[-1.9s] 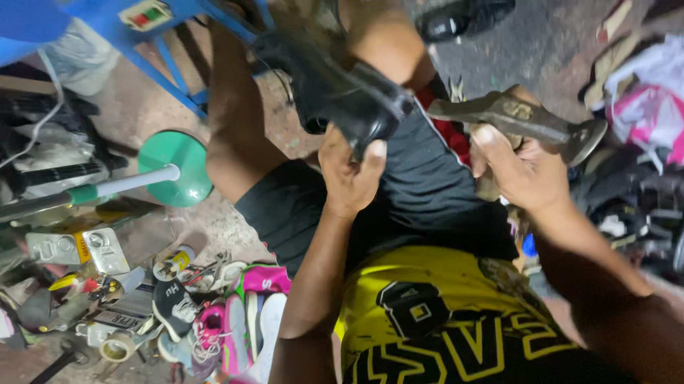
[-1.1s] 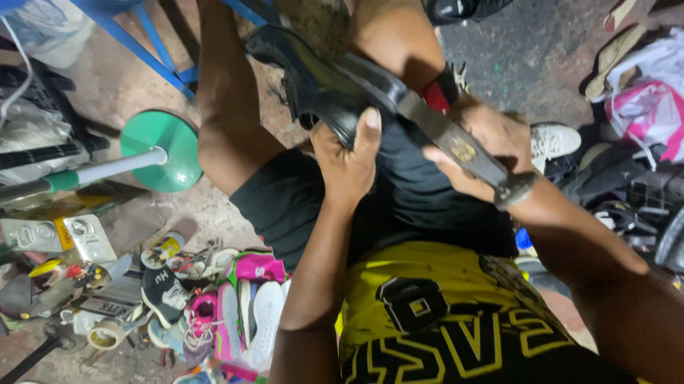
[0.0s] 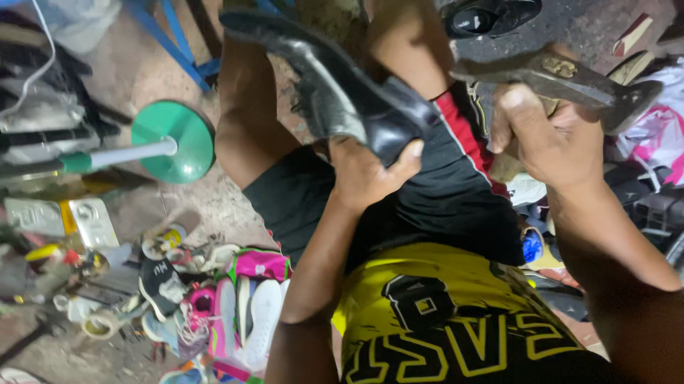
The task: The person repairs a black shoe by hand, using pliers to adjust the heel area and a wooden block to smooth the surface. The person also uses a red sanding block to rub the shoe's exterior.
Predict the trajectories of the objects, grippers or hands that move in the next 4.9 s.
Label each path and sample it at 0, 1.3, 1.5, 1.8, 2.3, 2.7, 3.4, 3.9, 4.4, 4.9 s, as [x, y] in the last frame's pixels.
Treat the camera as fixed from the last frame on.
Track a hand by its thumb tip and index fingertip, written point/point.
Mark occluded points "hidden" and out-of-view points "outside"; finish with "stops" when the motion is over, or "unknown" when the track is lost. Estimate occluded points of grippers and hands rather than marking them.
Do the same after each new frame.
cobbler's hammer with wooden handle: [550, 85] [497, 76] [497, 83] [500, 92] [519, 98] [469, 114] [535, 115] [523, 125] [549, 125] [549, 126]
black leather dress shoe: [337, 85] [397, 99] [399, 116] [390, 118] [374, 99] [359, 71] [349, 83] [314, 86] [453, 32] [484, 82]
left hand: [420, 144]/[403, 125] [366, 78]/[376, 93] [370, 54]/[381, 83] [369, 33]/[400, 56] [394, 111]/[403, 102] [367, 95]/[363, 85] [357, 126]/[346, 102] [354, 102]/[338, 65] [523, 48]/[501, 4] [500, 147]/[499, 143]
right hand: [502, 95]/[509, 91] [444, 116]/[454, 83] [441, 120]/[458, 89] [436, 126]/[460, 94] [469, 118]/[481, 96] [423, 132]/[423, 105] [525, 101]/[507, 109] [503, 119]/[488, 127] [552, 106]/[528, 117] [540, 109]/[530, 108]

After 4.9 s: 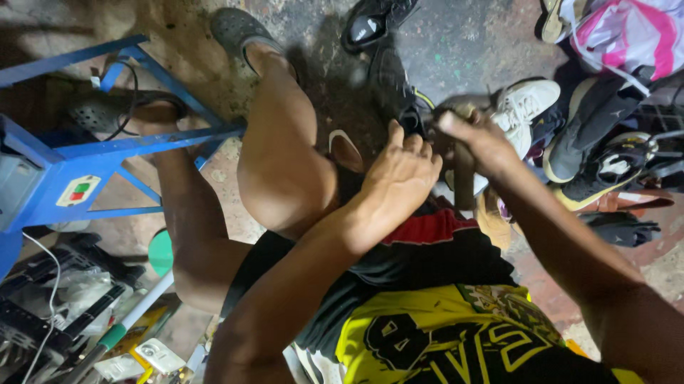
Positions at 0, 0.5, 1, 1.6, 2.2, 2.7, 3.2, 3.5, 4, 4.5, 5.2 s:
cobbler's hammer with wooden handle: [464, 119] [484, 102] [483, 77] [416, 47] [352, 39] outside [347, 198] [351, 229] [408, 237] [412, 251] [410, 234]
black leather dress shoe: [393, 91] [455, 68] [444, 52] [442, 40] stops
black leather dress shoe: [378, 19] [378, 19] [378, 19] [378, 19] [351, 42] [400, 49] [358, 204] [311, 231] [328, 222] [347, 230] [359, 216]
left hand: [423, 166]/[424, 159] [447, 163]/[446, 155] [412, 143]/[417, 114] [301, 181]/[286, 153] [291, 192]/[282, 163] [258, 230]/[219, 214] outside [288, 315]/[280, 323] [287, 252]/[293, 277] [297, 256]/[294, 234] [312, 235]/[312, 217]
right hand: [443, 114]/[440, 106] [467, 96]/[457, 94] [453, 59]/[453, 62] [384, 20]/[386, 14] [327, 15]/outside [483, 31]/[491, 29] [366, 261]/[355, 222] [309, 216]/[308, 190] [393, 257]/[390, 244] [393, 267]/[390, 255] [390, 246]/[394, 236]

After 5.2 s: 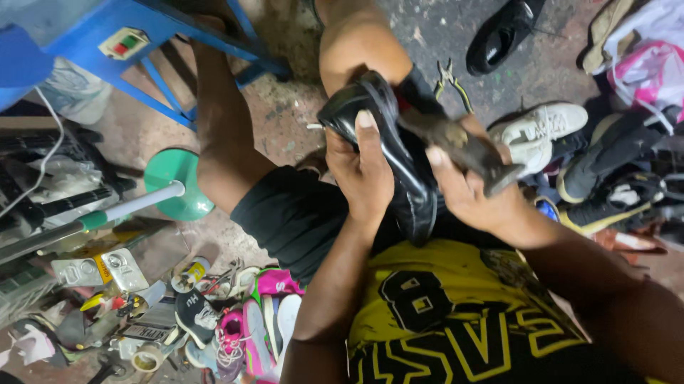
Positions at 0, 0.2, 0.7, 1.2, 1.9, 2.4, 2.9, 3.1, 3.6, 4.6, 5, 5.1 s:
cobbler's hammer with wooden handle: [457, 143] [460, 149] [453, 143] [443, 144] [431, 151] [431, 159] [430, 157] [427, 148] [416, 141] [421, 154] [424, 157] [427, 166]
black leather dress shoe: [391, 151] [391, 152] [392, 154] [386, 157] [380, 160] [378, 158] [375, 160] [374, 162] [377, 164] [374, 162] stops
left hand: [364, 117]/[368, 102] [365, 118]/[367, 102] [363, 123]/[367, 107] [358, 123]/[364, 110] [346, 129]/[349, 111] [343, 134]/[346, 113] [338, 134]/[342, 112] [337, 128]/[345, 113] [341, 128]/[347, 115] [333, 132]/[341, 115] [335, 128]/[344, 112] [335, 134]/[342, 114]
right hand: [435, 151]/[440, 145] [435, 151]/[440, 142] [429, 156]/[439, 149] [421, 156]/[430, 148] [409, 159]/[414, 147] [405, 160]/[412, 148] [407, 161]/[415, 149] [405, 160]/[416, 151] [398, 155]/[411, 147] [404, 167]/[418, 154] stops

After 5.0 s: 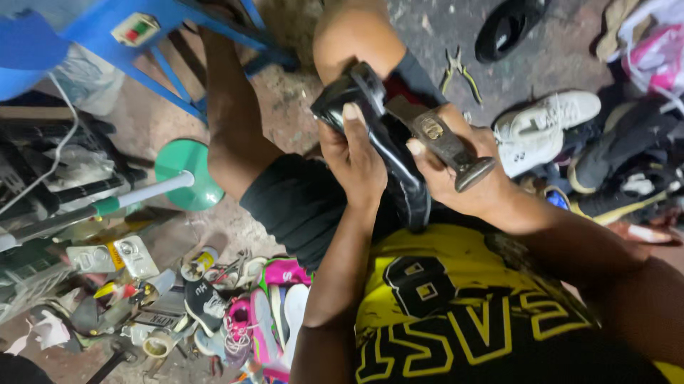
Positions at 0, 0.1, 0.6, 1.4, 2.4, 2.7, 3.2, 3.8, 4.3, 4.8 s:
cobbler's hammer with wooden handle: [436, 135] [439, 145] [428, 126] [420, 111] [460, 59] [450, 65] [452, 140] [434, 131] [431, 138] [430, 143]
black leather dress shoe: [385, 143] [382, 144] [384, 145] [385, 151] [355, 126] [365, 131] [378, 140] stops
right hand: [410, 145]/[425, 131] [411, 147]/[424, 133] [406, 140]/[419, 127] [401, 135]/[412, 126] [411, 96]/[427, 67] [401, 113]/[421, 74] [425, 148]/[438, 139] [415, 142]/[432, 136] [413, 146]/[429, 137] [410, 147]/[427, 138]

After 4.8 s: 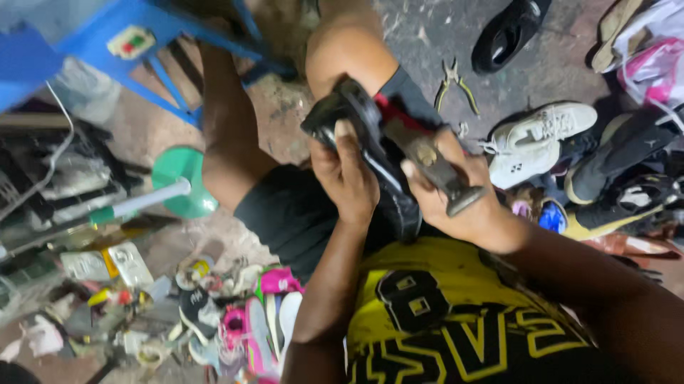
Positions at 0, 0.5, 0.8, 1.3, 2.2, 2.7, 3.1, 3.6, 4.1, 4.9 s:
cobbler's hammer with wooden handle: [427, 158] [427, 156] [427, 125] [420, 144] [434, 87] [438, 125] [440, 103] [443, 149] [439, 142] [433, 137]
black leather dress shoe: [374, 156] [375, 157] [371, 155] [372, 157] [358, 150] [375, 148] [375, 147] [368, 147] stops
left hand: [343, 129]/[342, 108] [342, 131]/[348, 114] [335, 129]/[339, 104] [339, 128]/[344, 108] [340, 138]/[342, 124] [370, 141]/[363, 119] [370, 148]/[367, 129] [361, 146]/[357, 126] stops
right hand: [408, 162]/[424, 153] [404, 158]/[413, 143] [402, 144]/[414, 133] [400, 159]/[413, 146] [389, 128]/[406, 107] [421, 152]/[426, 139] [421, 131]/[422, 133] [419, 160]/[425, 152] [415, 155]/[424, 145] [414, 157]/[415, 143]

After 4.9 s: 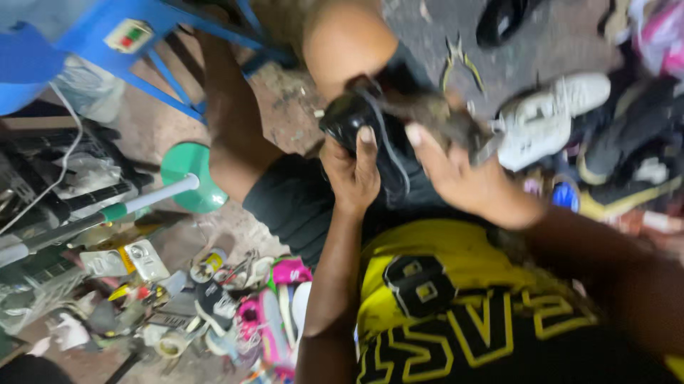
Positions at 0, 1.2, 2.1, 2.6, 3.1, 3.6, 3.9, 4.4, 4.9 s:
cobbler's hammer with wooden handle: [440, 117] [433, 112] [425, 98] [425, 99] [424, 105] [422, 105] [420, 109] [409, 90] [416, 104]
black leather dress shoe: [374, 130] [333, 109] stops
left hand: [364, 128]/[364, 111] [331, 112]/[343, 102] [328, 107]/[347, 101] [326, 108]/[342, 100] [327, 115]/[340, 104] [326, 113]/[345, 111] [325, 112]/[346, 112] [329, 113]/[344, 109] [323, 110]/[346, 115]
right hand: [421, 139]/[422, 125] [413, 132]/[421, 117] [397, 115]/[403, 100] [393, 112]/[398, 98] [400, 119]/[404, 101] [399, 120]/[408, 107] [397, 118]/[409, 108] [396, 111]/[403, 100] [397, 120]/[407, 108]

